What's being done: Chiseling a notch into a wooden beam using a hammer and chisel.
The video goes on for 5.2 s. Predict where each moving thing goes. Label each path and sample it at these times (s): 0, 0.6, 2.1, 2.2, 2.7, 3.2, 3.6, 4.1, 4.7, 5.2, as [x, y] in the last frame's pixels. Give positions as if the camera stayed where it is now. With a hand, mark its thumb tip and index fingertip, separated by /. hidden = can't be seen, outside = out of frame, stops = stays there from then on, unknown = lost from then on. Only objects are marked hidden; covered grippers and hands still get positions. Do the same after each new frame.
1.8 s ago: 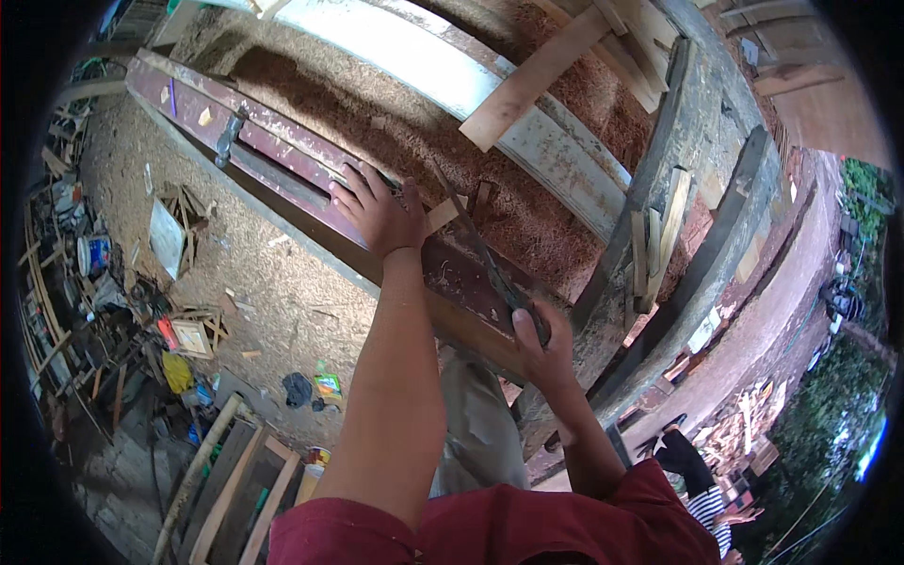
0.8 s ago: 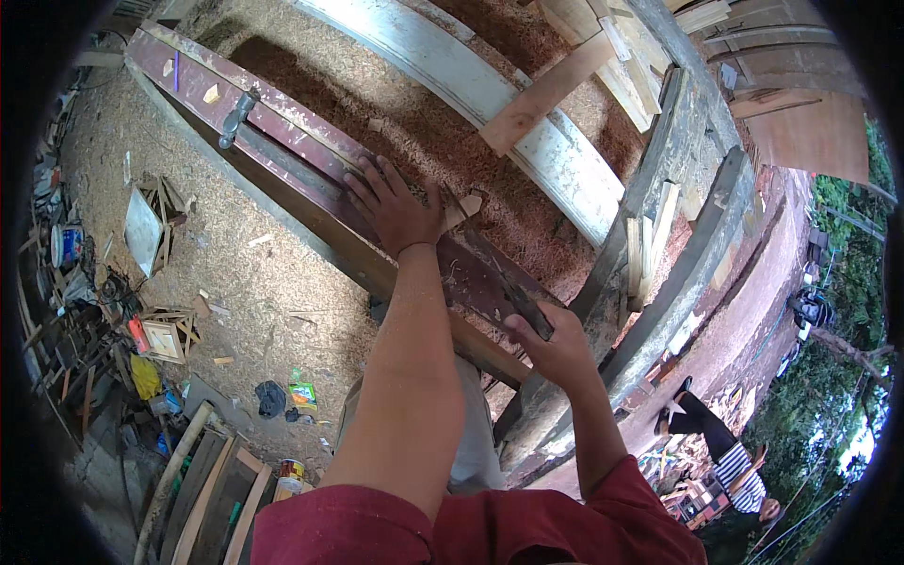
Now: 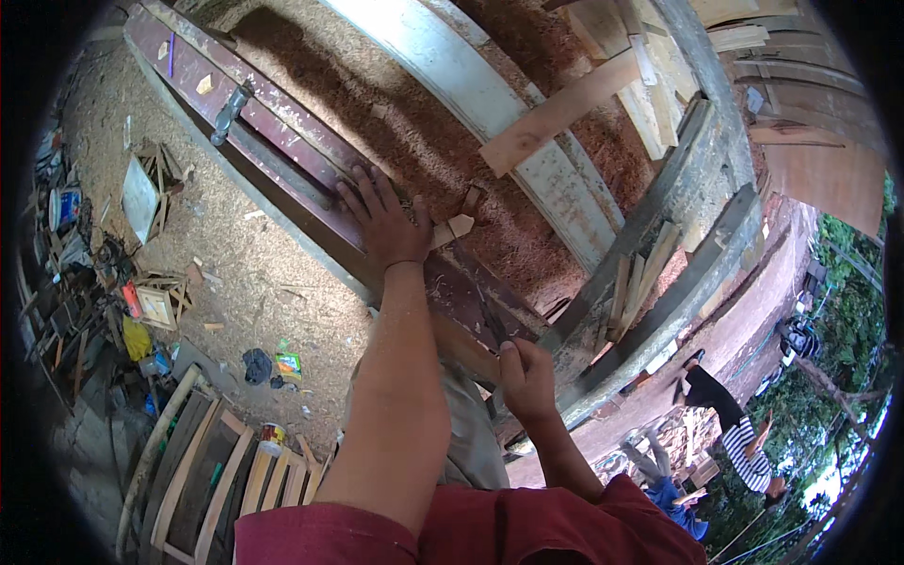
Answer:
hand saw with dark handle: [477, 294] [468, 280] [472, 288] [462, 259] [465, 241] [470, 263] [480, 283] [481, 299] [463, 267] [477, 291]
right hand: [500, 343]/[499, 354] [486, 330]/[487, 341] [490, 327]/[490, 338] [486, 304]/[485, 316] [493, 294]/[495, 299] [494, 318]/[498, 322] [507, 337]/[507, 342] [501, 346]/[504, 355] [477, 313]/[482, 321] [490, 340]/[496, 353]

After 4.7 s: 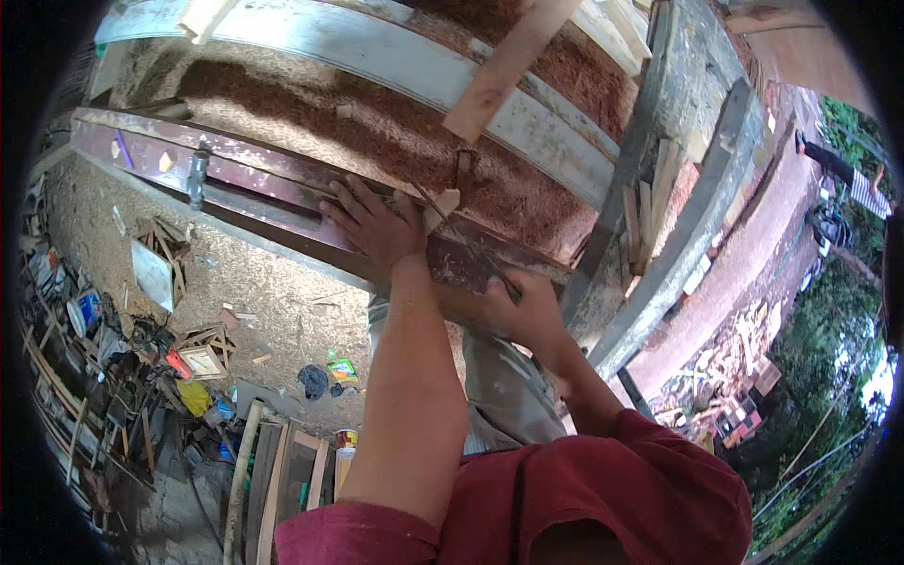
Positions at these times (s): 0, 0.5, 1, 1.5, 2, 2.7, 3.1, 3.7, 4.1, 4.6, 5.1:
hand saw with dark handle: [465, 242] [484, 263] [475, 243] [473, 252] [452, 222] [491, 262] [495, 255] [464, 234] [455, 232] [484, 259] [453, 224]
small pale wood piece with pointed end: [439, 209] [439, 209] [455, 227] [455, 224] [435, 198] [440, 203] stops
left hand: [399, 189]/[349, 172] [394, 187]/[347, 174] [416, 191]/[381, 167] [415, 190]/[380, 165] [386, 180]/[328, 180] [397, 185]/[337, 183] stops
right hand: [490, 285]/[499, 289] [508, 309]/[519, 319] [497, 276]/[502, 289] [488, 288]/[493, 299] [473, 259]/[483, 264] [521, 300]/[528, 303] [528, 297]/[535, 295] [502, 279]/[510, 284] [496, 282]/[510, 291] [510, 306]/[523, 315] [491, 280]/[500, 286]

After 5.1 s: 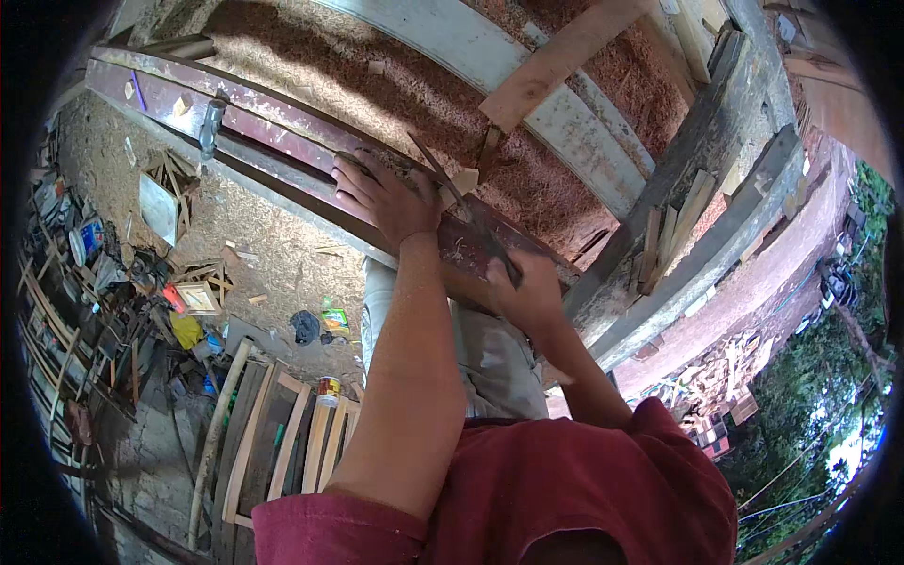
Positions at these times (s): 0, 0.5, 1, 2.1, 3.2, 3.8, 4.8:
hand saw with dark handle: [468, 212] [481, 239] [502, 260] [494, 248] [497, 252] [479, 230] [476, 228]
right hand: [496, 276]/[504, 281] [502, 288]/[512, 291] [519, 308]/[529, 318] [516, 302]/[528, 310] [513, 301]/[526, 306] [501, 277]/[512, 285] [485, 268]/[492, 277]

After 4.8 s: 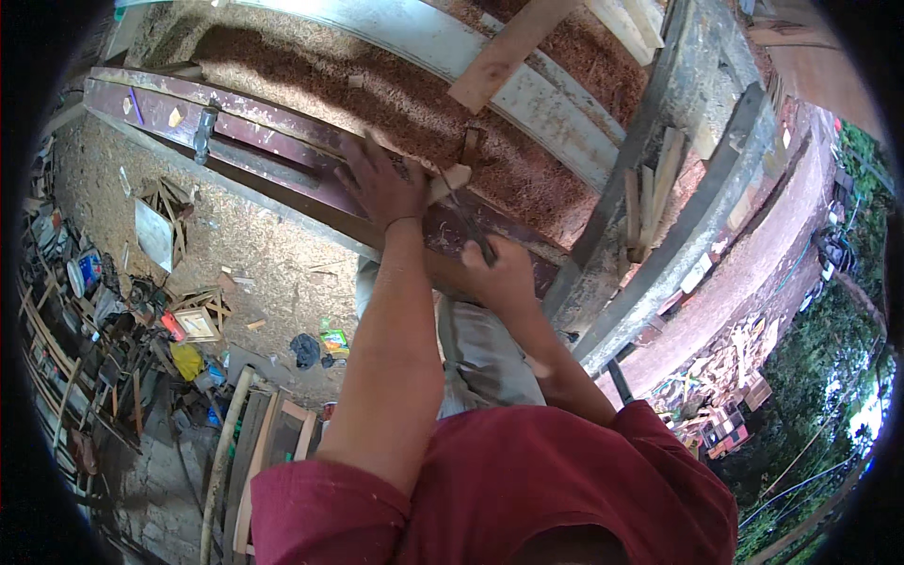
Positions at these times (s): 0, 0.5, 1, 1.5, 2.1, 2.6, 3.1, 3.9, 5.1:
hand saw with dark handle: [458, 206] [482, 220] [491, 231] [469, 206] [483, 224] [466, 206] [492, 235] [486, 214] [478, 220]
left hand: [412, 160]/[368, 129] [398, 162]/[338, 153] [398, 161]/[335, 153] [398, 164]/[336, 153] [397, 162]/[333, 151] [398, 164]/[335, 155] [397, 165]/[337, 152] stops
right hand: [469, 243]/[477, 255] [501, 252]/[512, 263] [517, 273]/[526, 283] [503, 259]/[513, 261] [510, 276]/[523, 286] [494, 255]/[503, 260] [513, 285]/[519, 288] [510, 269]/[524, 277] [502, 270]/[521, 286]

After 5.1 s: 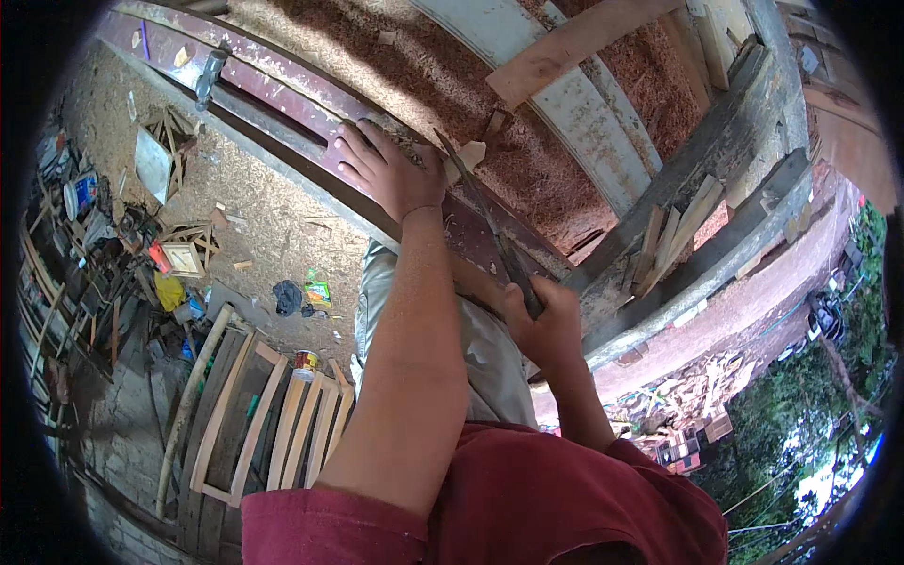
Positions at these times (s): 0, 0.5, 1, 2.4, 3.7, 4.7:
hand saw with dark handle: [492, 226] [503, 224] [561, 263] [477, 208] [437, 162] [416, 126]
small pale wood piece with pointed end: [463, 161] [464, 159] [458, 159] [440, 167] [375, 88] [376, 99]
left hand: [417, 149]/[359, 122] [413, 145]/[361, 121] [408, 136]/[361, 117] [432, 176]/[424, 152] [364, 105]/[348, 80] [341, 110]/[310, 83]
right hand: [505, 286]/[522, 304] [527, 281]/[538, 289] [570, 337]/[576, 340] [477, 259]/[472, 255] [460, 210]/[460, 212] [464, 161]/[475, 164]

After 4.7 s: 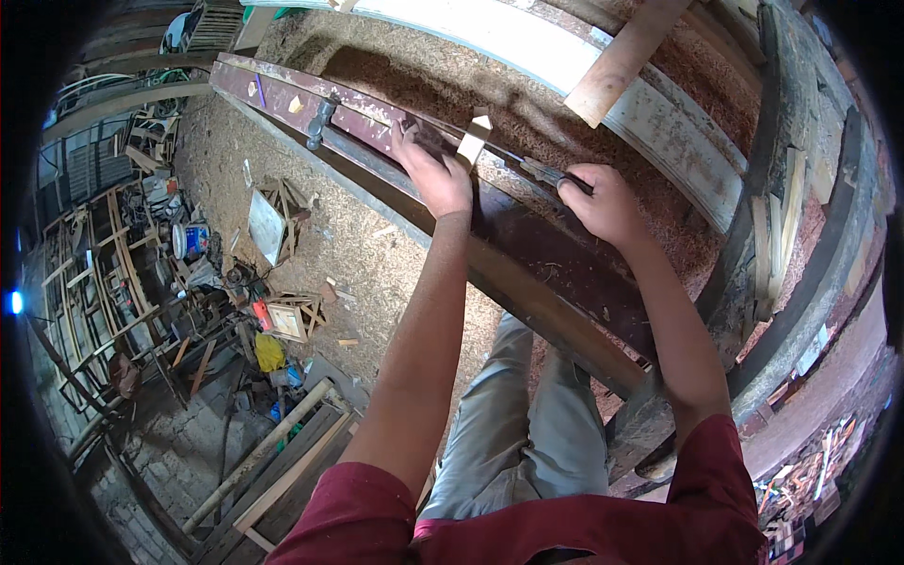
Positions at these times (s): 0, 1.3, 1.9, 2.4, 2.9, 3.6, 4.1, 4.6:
hand saw with dark handle: [511, 157] [505, 161] [510, 166] [511, 167] [545, 187] [551, 191] [505, 148] [493, 154]
left hand: [442, 154]/[412, 126] [446, 150]/[400, 135] stops
right hand: [560, 186]/[573, 193] [553, 194]/[560, 195] [558, 202]/[570, 204] [564, 201]/[572, 201] [585, 213]/[592, 212] [582, 213]/[587, 215] [546, 172]/[562, 172] [537, 182]/[550, 186]

